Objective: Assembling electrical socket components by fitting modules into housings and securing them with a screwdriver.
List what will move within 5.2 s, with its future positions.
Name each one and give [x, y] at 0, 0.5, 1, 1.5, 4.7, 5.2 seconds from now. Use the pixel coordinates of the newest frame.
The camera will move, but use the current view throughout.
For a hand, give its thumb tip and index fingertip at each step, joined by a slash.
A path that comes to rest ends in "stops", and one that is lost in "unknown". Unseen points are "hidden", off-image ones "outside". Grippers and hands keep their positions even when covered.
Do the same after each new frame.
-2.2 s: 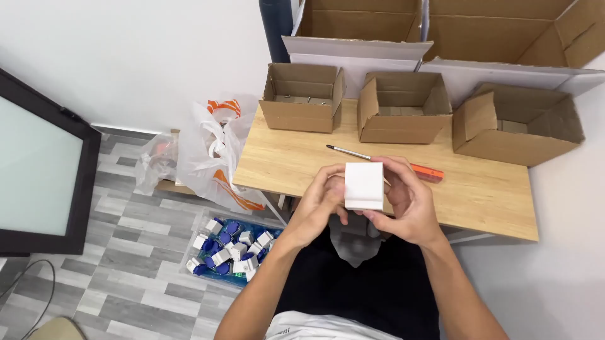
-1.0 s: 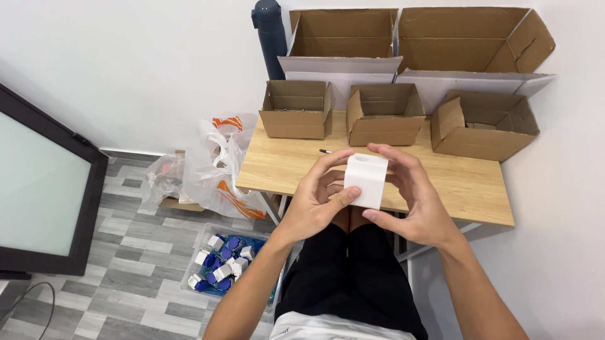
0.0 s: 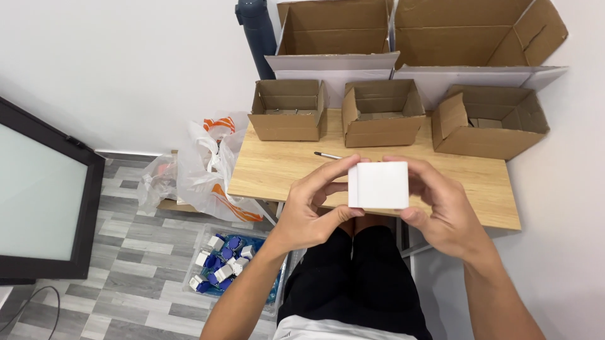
left hand: [360, 208]/[357, 158] [361, 214]/[355, 158] [365, 211]/[365, 160] [372, 207]/[357, 151] [245, 263]/[233, 261] [254, 269]/[239, 264]
right hand: [404, 213]/[388, 162] [385, 223]/[390, 175] [393, 215]/[419, 163] [378, 206]/[389, 184] unknown

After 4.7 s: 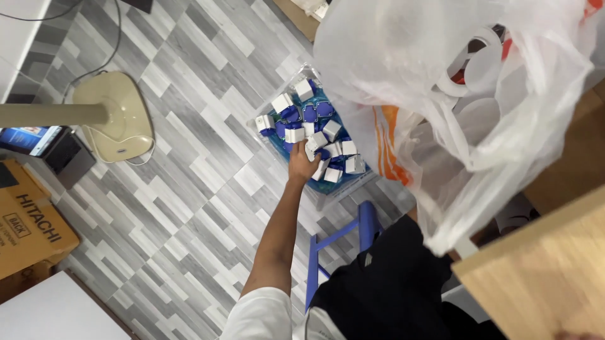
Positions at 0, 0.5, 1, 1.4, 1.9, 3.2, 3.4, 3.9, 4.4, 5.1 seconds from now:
white socket with blue lid: hidden hidden [312, 142] [351, 274] outside outside outside outside outside outside
small white rubber grommet: hidden hidden hidden [359, 275] outside outside outside outside outside outside
left hand: [320, 154]/[307, 139] [322, 154]/[310, 134] [307, 143]/[298, 131] [328, 276]/[340, 245] outside outside outside outside outside outside

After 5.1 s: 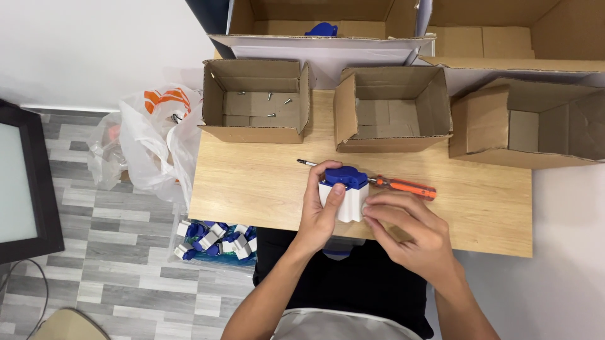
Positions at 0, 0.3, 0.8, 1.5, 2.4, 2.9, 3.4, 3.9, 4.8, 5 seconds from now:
white socket with blue lid: [344, 193] [343, 193] [346, 194] [358, 201] [314, 198] stops
orange-handled screwdriver: [373, 180] [373, 180] [373, 180] [373, 180] [378, 183] [404, 236] [400, 253] [402, 253] [399, 258] [395, 260]
small white rubber grommet: [365, 208] [364, 208] [401, 191] [407, 104] [378, 134] stops
left hand: [341, 186]/[340, 167] [341, 186]/[340, 167] [347, 190]/[340, 166] [374, 215]/[356, 176] [327, 203]/[322, 180] [334, 203]/[324, 184] stops
right hand: [368, 214]/[367, 212] [361, 213]/[370, 200] [394, 194]/[399, 188] [406, 110]/[409, 97] [391, 193]/[396, 179] [423, 257]/[424, 239] [420, 274]/[419, 255] [427, 270]/[422, 254] [428, 266]/[400, 275] [421, 271]/[397, 270]

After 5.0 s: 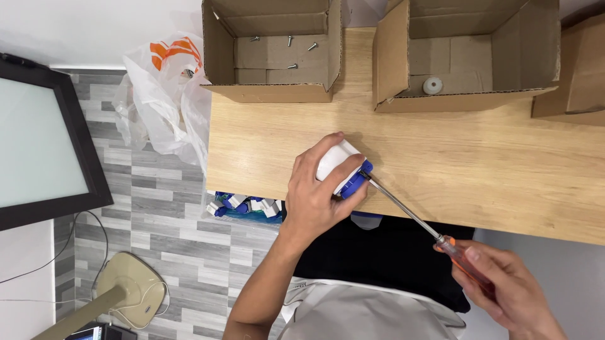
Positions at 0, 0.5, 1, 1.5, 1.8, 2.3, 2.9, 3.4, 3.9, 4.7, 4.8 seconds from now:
orange-handled screwdriver: [438, 237] [448, 229] [444, 227] [444, 228] [436, 228] [454, 222] [439, 222] [441, 225] [452, 225] stops
left hand: [367, 175]/[361, 158] [367, 173]/[359, 156] [367, 174]/[359, 156] [370, 175]/[352, 146] stops
right hand: [470, 251]/[439, 247] [465, 265]/[486, 239] [491, 250]/[476, 236] [466, 266]/[476, 269] [490, 250]/[471, 233] [499, 251]/[499, 236] [479, 253]/[485, 240] [498, 246]/[475, 234] [484, 260]/[493, 242] [483, 260]/[495, 239] [479, 260]/[491, 244]

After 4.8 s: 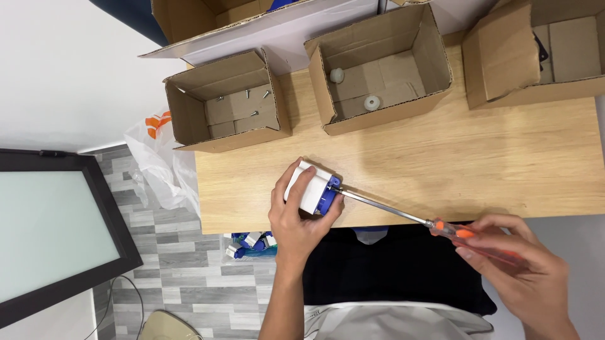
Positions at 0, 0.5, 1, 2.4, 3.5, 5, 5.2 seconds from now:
white socket with blue lid: [313, 189] [313, 189] [313, 189] [312, 190] [312, 190] [289, 209] [289, 209]
small metal screw: [334, 189] [332, 190] [330, 191] [318, 196] [318, 200] hidden hidden
left hand: [340, 192]/[314, 172] [341, 194]/[314, 173] [342, 194]/[314, 172] [341, 194]/[312, 172] [341, 194]/[313, 172] [232, 197]/[258, 174] [188, 118]/[190, 90]
right hand: [464, 256]/[469, 237] [477, 238]/[462, 230] [463, 261]/[471, 252] [473, 252]/[475, 226] [482, 239]/[461, 221] [462, 244]/[442, 232] [465, 241]/[445, 231]

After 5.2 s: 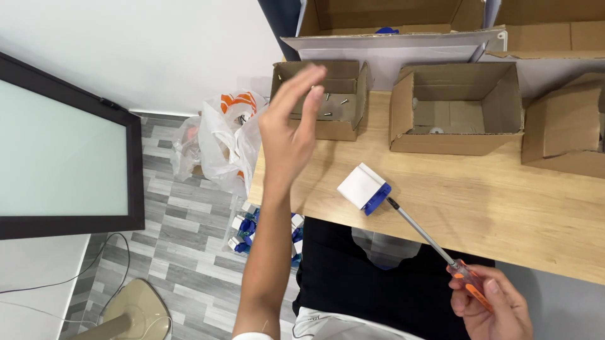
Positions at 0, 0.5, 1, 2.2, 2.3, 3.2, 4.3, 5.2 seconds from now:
orange-handled screwdriver: [451, 263] [454, 262] [450, 274] [459, 273] [459, 273] [467, 265] [473, 260] [472, 261]
left hand: [318, 91]/[325, 72] [348, 170]/[349, 150] [366, 178]/[379, 167] [367, 185]/[381, 177] [367, 184]/[381, 178] [393, 222]/[392, 197] [394, 221]/[389, 196] [388, 219]/[390, 196]
right hand: [489, 284]/[470, 271] [493, 288]/[478, 273] [478, 298]/[475, 281] [500, 284]/[476, 284] [498, 288]/[479, 281] [508, 283]/[498, 268] [503, 293]/[515, 281] [503, 294]/[520, 287]

